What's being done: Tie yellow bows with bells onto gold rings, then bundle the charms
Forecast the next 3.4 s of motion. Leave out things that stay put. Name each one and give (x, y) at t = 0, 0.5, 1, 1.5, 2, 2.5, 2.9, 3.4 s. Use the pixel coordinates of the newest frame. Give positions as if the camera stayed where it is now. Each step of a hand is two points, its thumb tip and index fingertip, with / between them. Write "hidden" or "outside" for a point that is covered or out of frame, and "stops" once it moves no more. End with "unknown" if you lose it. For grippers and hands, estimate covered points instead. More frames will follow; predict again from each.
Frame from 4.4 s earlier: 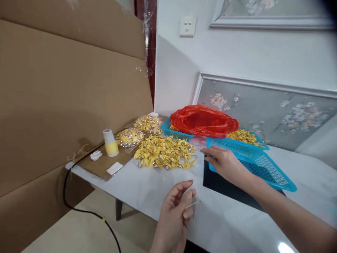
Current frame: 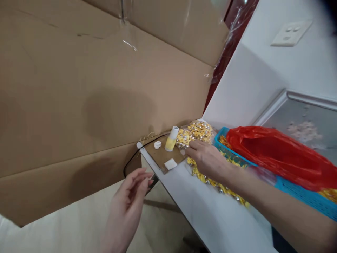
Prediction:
white spool of yellow thread: (172, 139) (172, 139) (172, 137) (198, 123) hidden hidden hidden hidden
left hand: (149, 178)/(147, 171) (144, 187)/(145, 182) (173, 141)/(171, 133) (210, 124)/(201, 120) unknown
right hand: (197, 155)/(193, 159) (179, 159)/(178, 158) (203, 164)/(201, 167) outside/(320, 229) unknown

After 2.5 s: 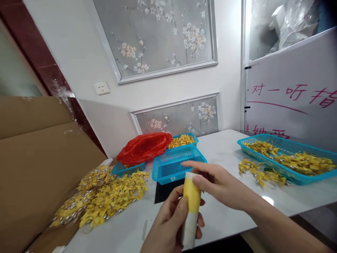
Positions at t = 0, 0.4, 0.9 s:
white spool of yellow thread: (191, 208) (178, 206) (186, 204)
left hand: (188, 196)/(195, 190) (179, 204)/(176, 189) (186, 200)/(185, 191)
right hand: (192, 177)/(181, 168) (191, 205)/(186, 205) (196, 188)/(197, 197)

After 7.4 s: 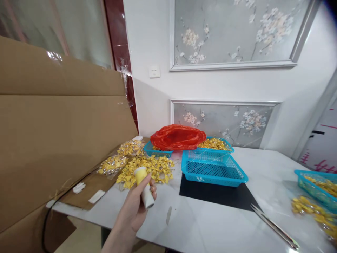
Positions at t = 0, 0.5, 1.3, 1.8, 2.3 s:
white spool of yellow thread: (144, 187) (143, 187) (141, 187) (159, 188) (164, 195)

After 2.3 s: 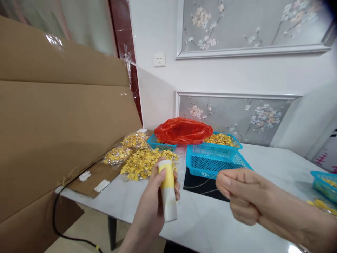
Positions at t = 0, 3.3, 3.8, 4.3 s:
white spool of yellow thread: (167, 190) (209, 195) (228, 184) (220, 180)
left hand: (167, 168)/(166, 164) (223, 184)/(217, 185) (245, 174)/(236, 174) (229, 160)/(227, 163)

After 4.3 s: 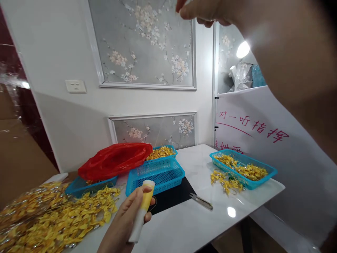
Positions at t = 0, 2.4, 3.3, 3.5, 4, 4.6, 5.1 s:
white spool of yellow thread: (143, 209) outside outside outside outside (101, 249) (108, 247)
metal thread snips: (201, 201) (199, 207) (160, 217) (167, 214) (172, 210) (178, 217) (174, 231)
left hand: (146, 186)/(151, 188) (103, 234)/(112, 225) unknown
right hand: (189, 7)/(206, 22) (205, 211)/(207, 215) (146, 231)/(152, 247) (155, 224)/(160, 243) (164, 222)/(170, 243) (169, 232)/(174, 249) (168, 245)/outside

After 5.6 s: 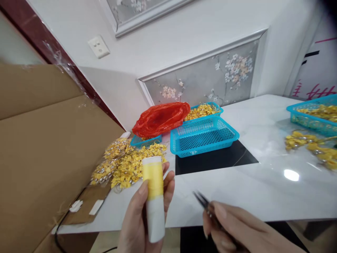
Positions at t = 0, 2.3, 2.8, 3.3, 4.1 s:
white spool of yellow thread: (154, 199) (169, 204) hidden hidden (117, 195)
metal thread snips: (212, 213) hidden (201, 204) (225, 189) (251, 166)
left hand: (151, 180)/(157, 167) (173, 187)/(179, 187) unknown

